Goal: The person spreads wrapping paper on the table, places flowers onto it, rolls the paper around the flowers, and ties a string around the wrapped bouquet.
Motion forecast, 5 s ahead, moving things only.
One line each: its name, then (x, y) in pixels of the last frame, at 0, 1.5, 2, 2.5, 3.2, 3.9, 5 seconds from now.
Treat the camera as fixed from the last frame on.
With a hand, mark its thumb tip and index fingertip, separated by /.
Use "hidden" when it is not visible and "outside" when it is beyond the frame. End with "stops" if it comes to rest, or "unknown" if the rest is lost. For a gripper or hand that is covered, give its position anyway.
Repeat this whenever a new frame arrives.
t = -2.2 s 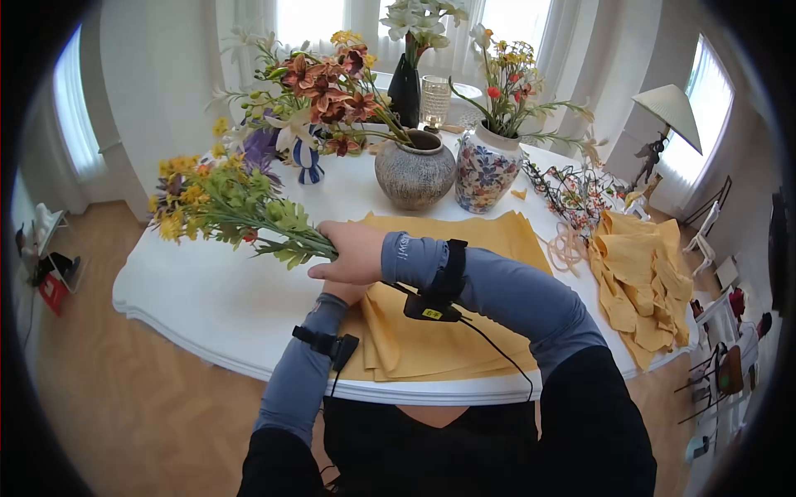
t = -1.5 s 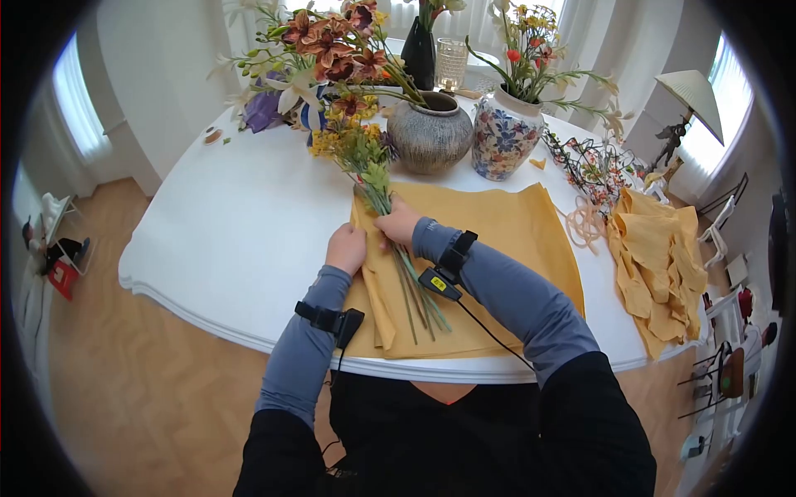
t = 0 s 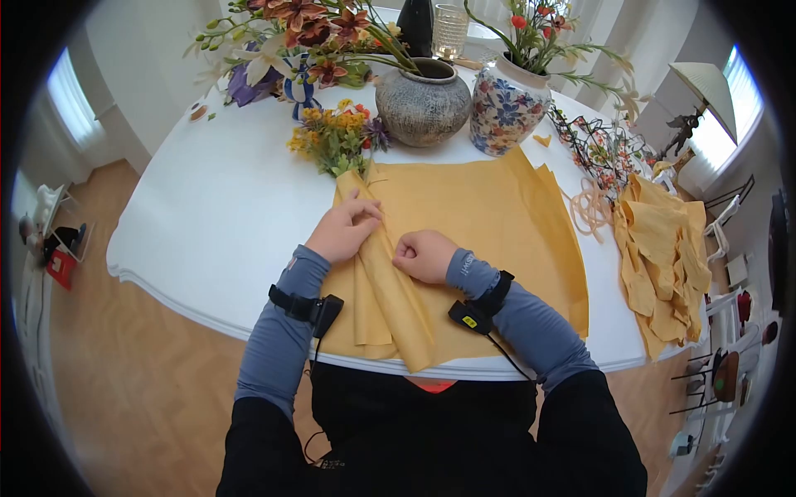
bunch of yellow, red and purple flowers: (341, 149) (337, 138) (324, 131) (331, 127) (295, 119) (279, 138) (285, 143)
yellow wrapping paper sheet: (448, 230) (440, 244) (428, 278) (421, 228) (408, 219) (405, 219) (390, 225)
left hand: (374, 224)/(375, 220) (362, 196)/(352, 186) (334, 166)/(365, 166) (356, 173)/(369, 167) (318, 163)/(354, 155) (339, 172)/(336, 164) (333, 172)/(332, 170)
right hand: (396, 260)/(403, 260) (369, 279)/(389, 261) (382, 243)/(370, 237) (381, 275)/(380, 271) (376, 251)/(360, 249) (381, 265)/(388, 238) (384, 258)/(398, 228)

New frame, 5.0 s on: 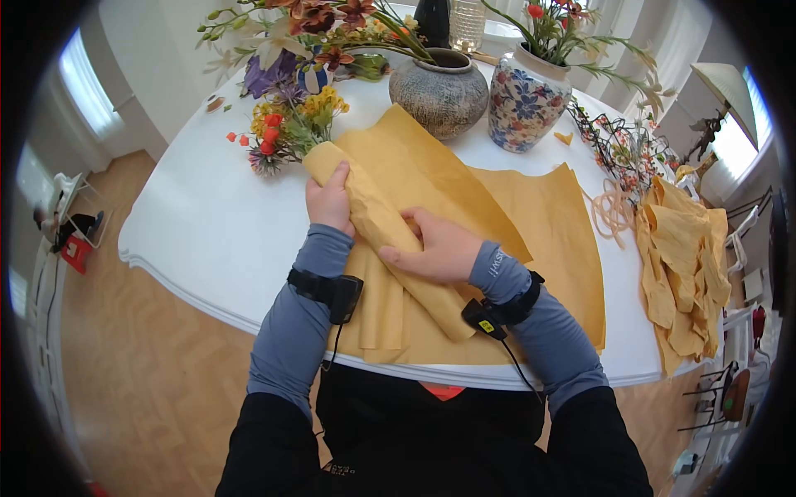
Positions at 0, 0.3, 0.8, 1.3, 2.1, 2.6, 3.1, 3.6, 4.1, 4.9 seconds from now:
bunch of yellow, red and purple flowers: (291, 130) (301, 124) (278, 104) (267, 130) (303, 112) (296, 132) (289, 123) (302, 125) (327, 118) (320, 119)
yellow wrapping paper sheet: (398, 217) (391, 224) (386, 229) (387, 223) (380, 243) (394, 235) (391, 241) (399, 234) (406, 237) (395, 243)
left hand: (341, 161)/(341, 160) (326, 157)/(343, 153) (317, 154)/(347, 139) (344, 160)/(337, 147) (328, 155)/(348, 148) (347, 162)/(340, 154) (329, 156)/(355, 152) (346, 158)/(366, 152) (377, 179)/(387, 174) (372, 181)/(379, 175)
right hand: (388, 251)/(407, 221) (389, 258)/(388, 231) (388, 246)/(375, 253) (395, 247)/(413, 219) (398, 250)/(407, 238) (393, 259)/(414, 218) (402, 257)/(393, 236) (412, 261)/(399, 243) (456, 302)/(450, 277) (624, 205)/(627, 213)

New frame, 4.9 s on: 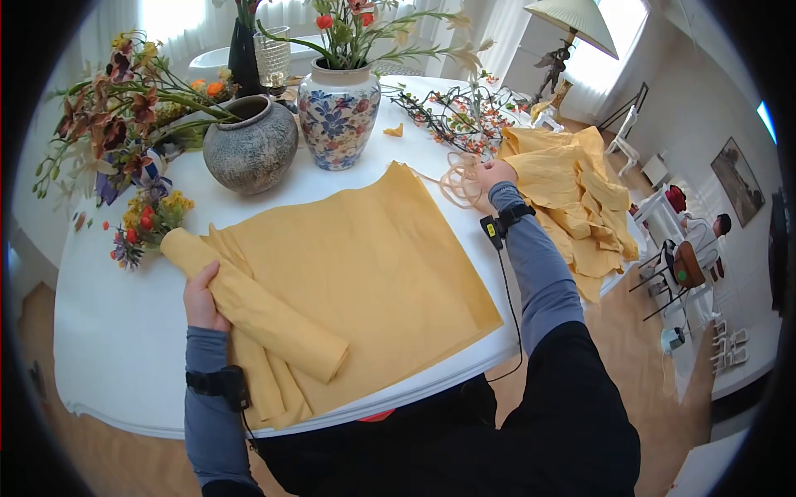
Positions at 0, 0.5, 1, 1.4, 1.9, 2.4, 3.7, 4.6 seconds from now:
bunch of yellow, red and purple flowers: (149, 224) (150, 223) (152, 221) (144, 223) (157, 212) (170, 211) (163, 227) (163, 227)
peach ribbon string: (468, 179) (516, 115) (298, 209) (271, 262) (255, 267) (271, 264) (213, 267) (213, 264)
left hand: (212, 263)/(218, 253) (214, 263)/(219, 251) (212, 262)/(220, 249) (206, 260)/(215, 245) (227, 264)/(222, 249) (227, 274)/(215, 265) (194, 275)/(193, 267) (189, 257)/(185, 255)
right hand: (474, 171)/(481, 177) (539, 65)/(531, 65) (305, 210)/(309, 209) (272, 263)/(277, 261) (248, 279)/(240, 271) (280, 244)/(282, 235) (236, 225)/(243, 221) (219, 280)/(226, 295)

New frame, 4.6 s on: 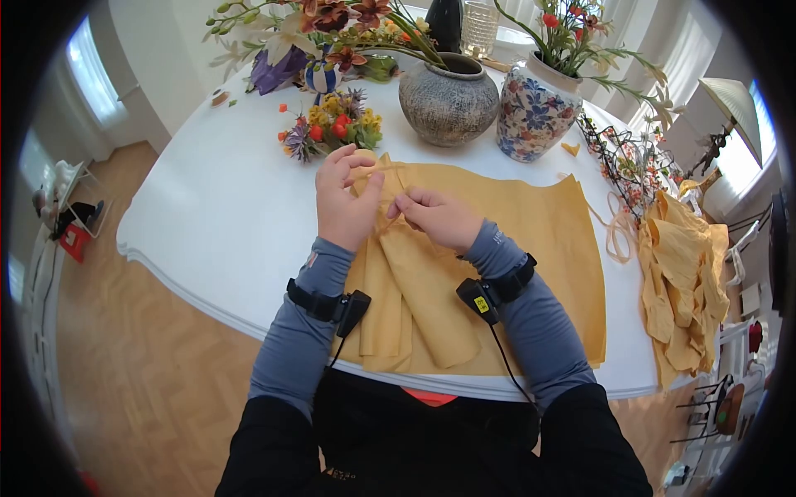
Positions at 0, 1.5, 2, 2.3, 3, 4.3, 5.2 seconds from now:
peach ribbon string: (396, 186) (402, 197) (403, 208) (406, 221) (401, 217) (385, 219) (404, 210)
left hand: (370, 168)/(366, 164) (397, 195)/(399, 199) (368, 165)/(379, 192) (394, 193)/(379, 219) (402, 214)/(393, 238) (387, 192)/(391, 197) (411, 222)/(409, 231)
right hand: (393, 204)/(389, 221) (414, 190)/(407, 192) (445, 183)/(442, 199) (446, 191)/(448, 203) (414, 198)/(414, 210) (403, 208)/(399, 224) (416, 222)/(413, 215)

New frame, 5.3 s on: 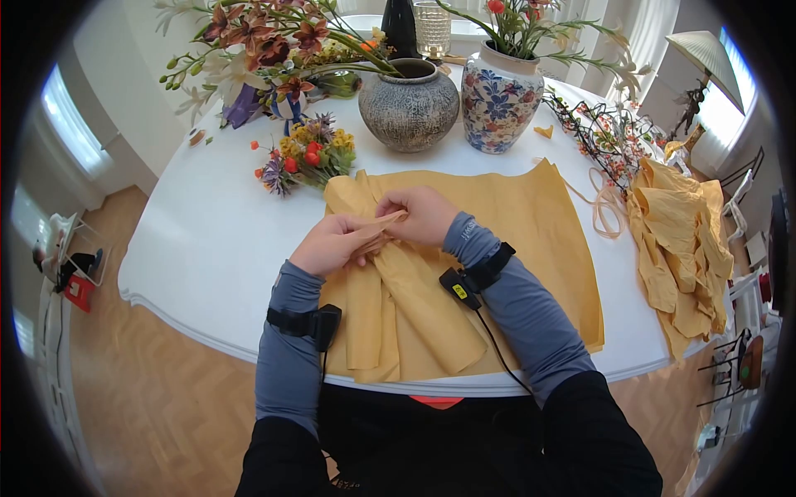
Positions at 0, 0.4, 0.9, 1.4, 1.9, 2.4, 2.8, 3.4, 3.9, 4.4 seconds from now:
bunch of yellow, red and purple flowers: (310, 157) (310, 157) (310, 157) (310, 157) (312, 156) (306, 157) (269, 145) (212, 152) stops
yellow wrapping paper sheet: (399, 271) (399, 271) (399, 271) (399, 271) (404, 273) (372, 287) (304, 302) (193, 262) stops
peach ribbon string: (383, 222) (389, 240) (380, 233) (381, 240) (380, 243) (347, 243) (292, 261) (208, 248) stops
left hand: (381, 228)/(382, 243) (374, 224)/(376, 229) (366, 234)/(366, 243) (359, 246)/(355, 258) (373, 250)/(361, 281) (379, 283)/(373, 252) (314, 308)/(297, 274) (189, 244)/(176, 223) (362, 252)/(361, 239) (386, 249)/(379, 241)
right hand: (386, 228)/(385, 219) (383, 223)/(382, 215) (397, 223)/(404, 215) (423, 212)/(424, 214) (395, 235)/(418, 251) (368, 258)/(375, 256) (372, 250)/(373, 243) (382, 249)/(384, 240) (413, 248)/(409, 248) (422, 254)/(390, 232)

